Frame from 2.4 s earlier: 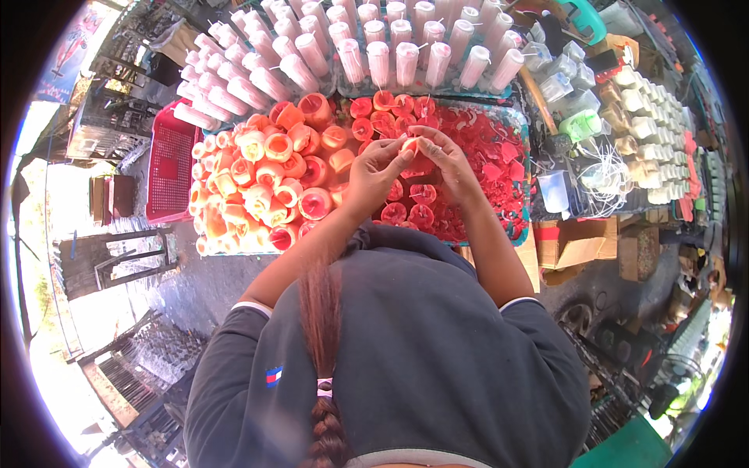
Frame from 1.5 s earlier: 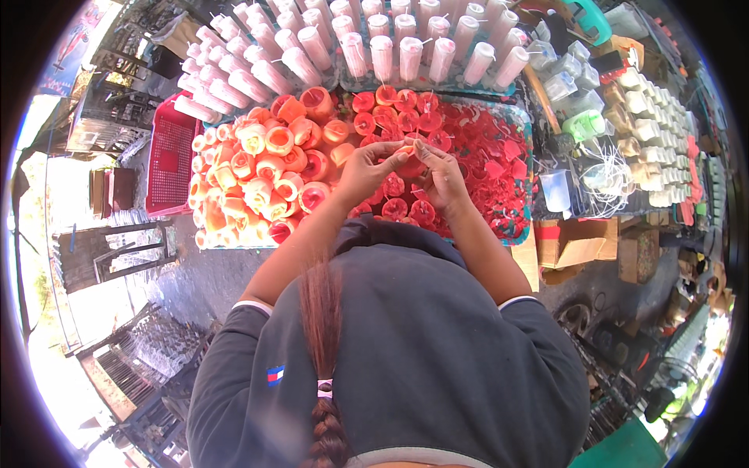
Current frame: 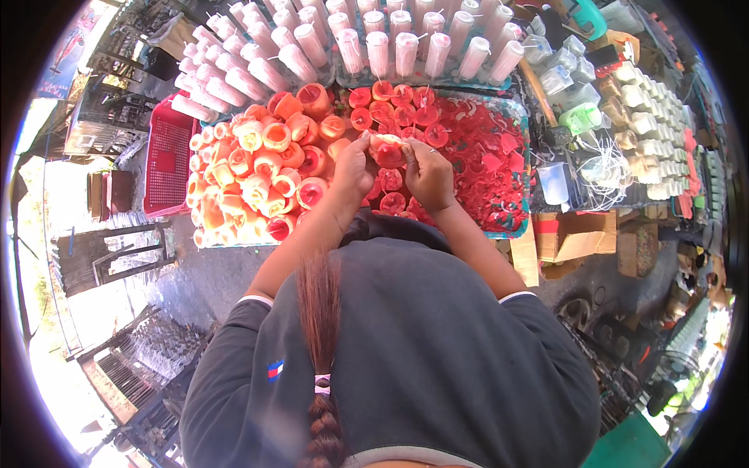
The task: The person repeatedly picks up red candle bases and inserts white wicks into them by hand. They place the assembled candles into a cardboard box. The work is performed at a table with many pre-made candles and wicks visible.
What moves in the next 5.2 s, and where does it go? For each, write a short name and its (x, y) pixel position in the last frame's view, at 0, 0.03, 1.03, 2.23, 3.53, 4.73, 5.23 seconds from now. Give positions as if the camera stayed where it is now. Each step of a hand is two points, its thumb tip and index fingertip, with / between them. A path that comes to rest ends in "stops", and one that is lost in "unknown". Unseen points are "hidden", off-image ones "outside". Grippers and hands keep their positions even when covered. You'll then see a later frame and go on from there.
orange rubber candle mold: (387, 146) (388, 145) (394, 131) (397, 124) (399, 135) (384, 149) (368, 130)
small red candle: (389, 156) (389, 154) (396, 142) (397, 127) (411, 150) (389, 179) (379, 160)
left hand: (362, 131)/(375, 131) (364, 130)/(376, 131) (380, 129)/(386, 122) (374, 122)/(386, 119) (391, 132)/(396, 132) (376, 126)/(375, 131) (350, 100)/(341, 116)
right hand: (406, 147)/(408, 142) (407, 147)/(408, 143) (410, 130)/(402, 116) (412, 124)/(407, 109) (424, 128)/(412, 129) (383, 187)/(376, 189) (380, 156)/(368, 174)

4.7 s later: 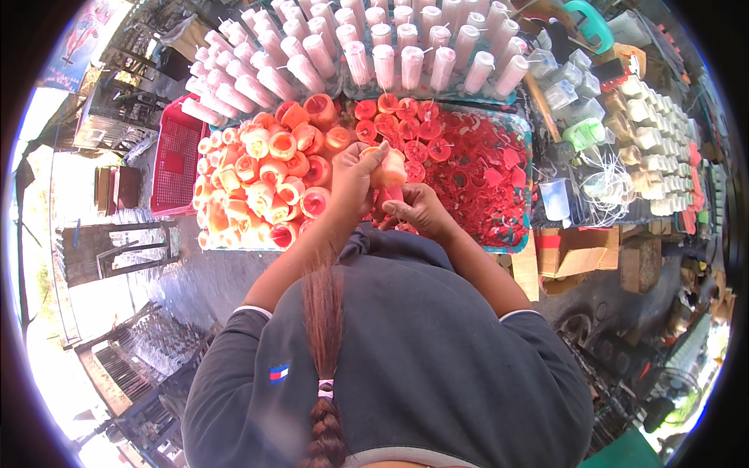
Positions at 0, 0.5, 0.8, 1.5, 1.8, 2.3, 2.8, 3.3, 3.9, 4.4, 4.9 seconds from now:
orange rubber candle mold: (385, 165) (370, 146) (363, 146) (343, 157) (345, 156) hidden hidden hidden hidden hidden hidden
small red candle: (390, 194) (380, 175) (376, 176) hidden hidden hidden hidden hidden hidden hidden hidden
orange rubber candle mold: (439, 151) (439, 151) (439, 151) (439, 151) (436, 147) (442, 145) (372, 164) (382, 163) (381, 148) (382, 158) (376, 154)
small red candle: (439, 150) (439, 150) (439, 150) (439, 150) (436, 146) (441, 143) (371, 162) (382, 160) (380, 145) (381, 155) (375, 152)
left hand: (378, 142)/(378, 146) (354, 115)/(345, 131) (333, 114)/(335, 121) (345, 160)/(332, 147) (356, 166)/(347, 150) (347, 165)/(339, 157) (386, 151)/(382, 145) (404, 162)/(385, 149) (406, 150)/(384, 135) (406, 152)/(401, 147) (401, 147)/(412, 147)
right hand: (383, 202)/(377, 204) (381, 171)/(369, 189) (374, 181)/(369, 195) (465, 163)/(471, 137) (433, 159)/(443, 135) (446, 149)/(443, 138) (398, 157)/(397, 136) (410, 145)/(389, 144) (421, 137)/(405, 128) (424, 138)/(405, 136) (410, 147)/(403, 134)

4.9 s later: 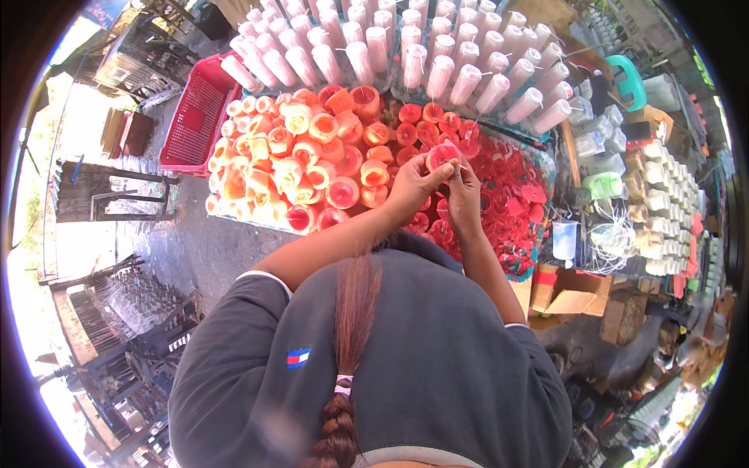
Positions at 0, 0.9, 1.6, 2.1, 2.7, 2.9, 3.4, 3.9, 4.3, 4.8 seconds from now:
orange rubber candle mold: (444, 161) (433, 163) (436, 180) (432, 188) (440, 170) (440, 169) (438, 175) (448, 171) (447, 164) (438, 151)
small red candle: (444, 159) (434, 160) (435, 175) (430, 185) (440, 168) (440, 169) (440, 173) (449, 172) (447, 171) (438, 163)
left hand: (446, 159)/(454, 161) (435, 159)/(442, 165) (441, 176)/(439, 176) (436, 191)/(433, 186) (434, 163)/(438, 161) (437, 158)/(440, 160) (451, 181)/(443, 167) (452, 174)/(445, 161) (435, 154)/(440, 146) (414, 127)/(428, 141)
right hand: (453, 161)/(447, 146) (451, 169)/(449, 162) (449, 168)/(430, 163) (448, 169)/(427, 171) (467, 154)/(457, 140) (447, 160)/(445, 142) (453, 157)/(439, 155) (470, 161)/(444, 157) (460, 163)/(447, 148) (452, 157)/(452, 153)

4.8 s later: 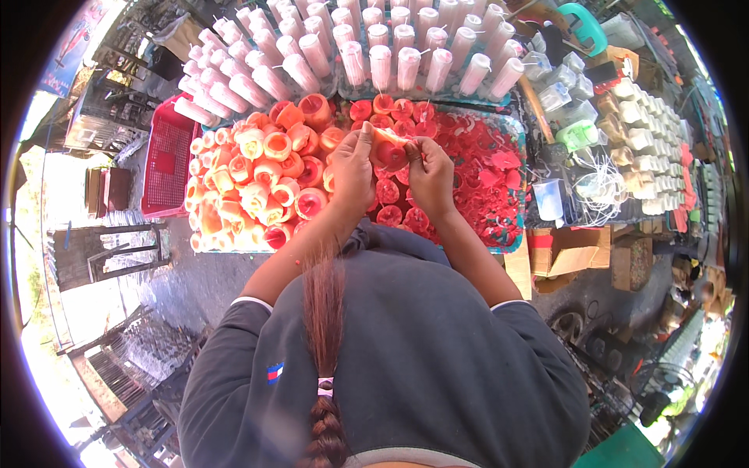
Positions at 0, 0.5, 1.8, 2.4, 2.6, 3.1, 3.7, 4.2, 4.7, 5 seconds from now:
orange rubber candle mold: (390, 143) (391, 161) (396, 164) (364, 148) (365, 137) (346, 146) hidden hidden hidden hidden
small red candle: (392, 154) (393, 182) (390, 187) (372, 187) (375, 195) (505, 196) hidden hidden hidden hidden
left hand: (361, 125)/(378, 136) (374, 138)/(390, 148) (389, 130)/(386, 144) (358, 96)/(354, 108) (345, 86)/(342, 98) (352, 133)/(338, 131) (387, 194)/(382, 150) (387, 198)/(392, 140) (385, 194)/(406, 128) unknown
right hand: (406, 145)/(406, 141) (404, 144)/(392, 152) (387, 167)/(372, 187) (365, 167)/(363, 196) (369, 186)/(374, 212) (493, 196)/(509, 187) (411, 135)/(435, 108) (409, 129)/(437, 120) (410, 129)/(434, 123) (411, 133)/(431, 130)

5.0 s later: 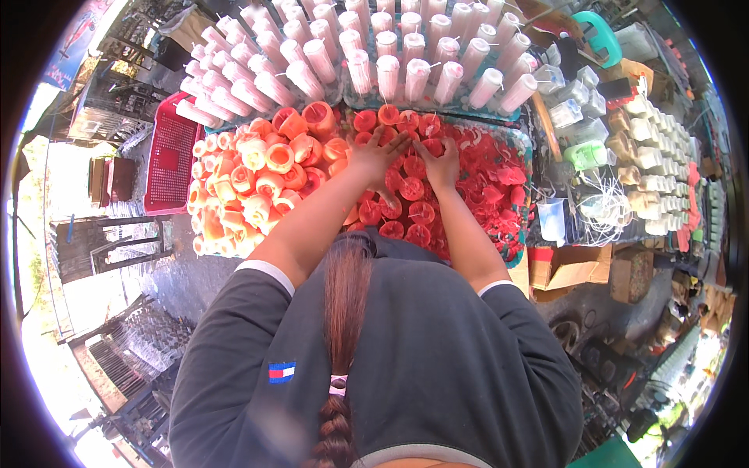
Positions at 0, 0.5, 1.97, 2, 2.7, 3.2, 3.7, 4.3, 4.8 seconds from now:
orange rubber candle mold: (433, 147) (432, 147) (450, 161) (457, 165) (391, 166) (384, 165) (378, 160) (388, 171) (391, 178)
small red candle: (433, 146) (430, 146) (448, 159) (457, 163) (391, 166) (385, 163) (377, 156) (388, 167) (392, 177)
right hand: (416, 144)/(437, 141) (429, 162)/(434, 134) (442, 166)/(461, 161) (445, 169)/(462, 165) (419, 157)/(403, 142) (417, 152)/(394, 151) (413, 153)/(389, 143) (425, 155)/(402, 145) (418, 158)/(397, 160)

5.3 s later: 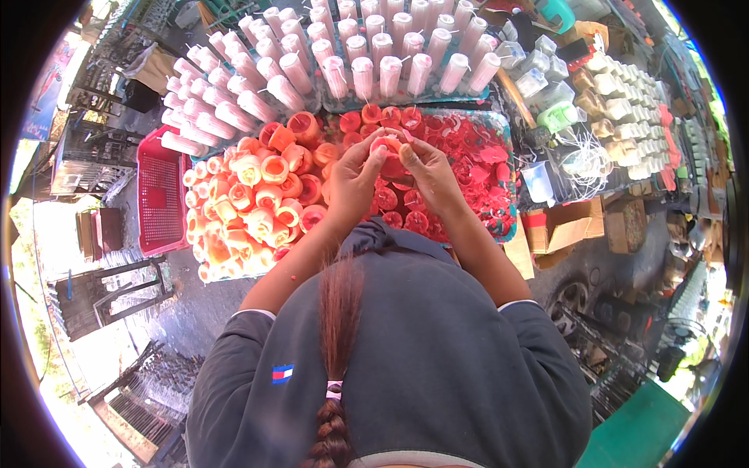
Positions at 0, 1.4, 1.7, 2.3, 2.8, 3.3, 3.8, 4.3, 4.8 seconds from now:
orange rubber candle mold: (390, 152) (382, 149) (388, 153) (393, 168) (388, 154) (396, 152) (386, 147) (395, 171) (387, 155)
small red candle: (391, 159) (384, 153) (391, 157) (393, 168) (392, 160) (400, 156) (389, 157) (397, 192) (390, 178)
left hand: (392, 155)/(386, 131) (393, 157)/(388, 135) (402, 165)/(394, 142) (401, 180)/(396, 149) (370, 138)/(380, 137) (384, 140)/(388, 136) (360, 134)/(372, 133) (379, 149)/(396, 155) (391, 156)/(387, 152)
right hand: (401, 144)/(387, 135) (407, 140)/(389, 138) (410, 139)/(392, 138) (407, 147)/(389, 146) (396, 155)/(393, 130) (418, 146)/(403, 134) (402, 151)/(401, 147) (407, 150)/(394, 155) (387, 166)/(379, 185)

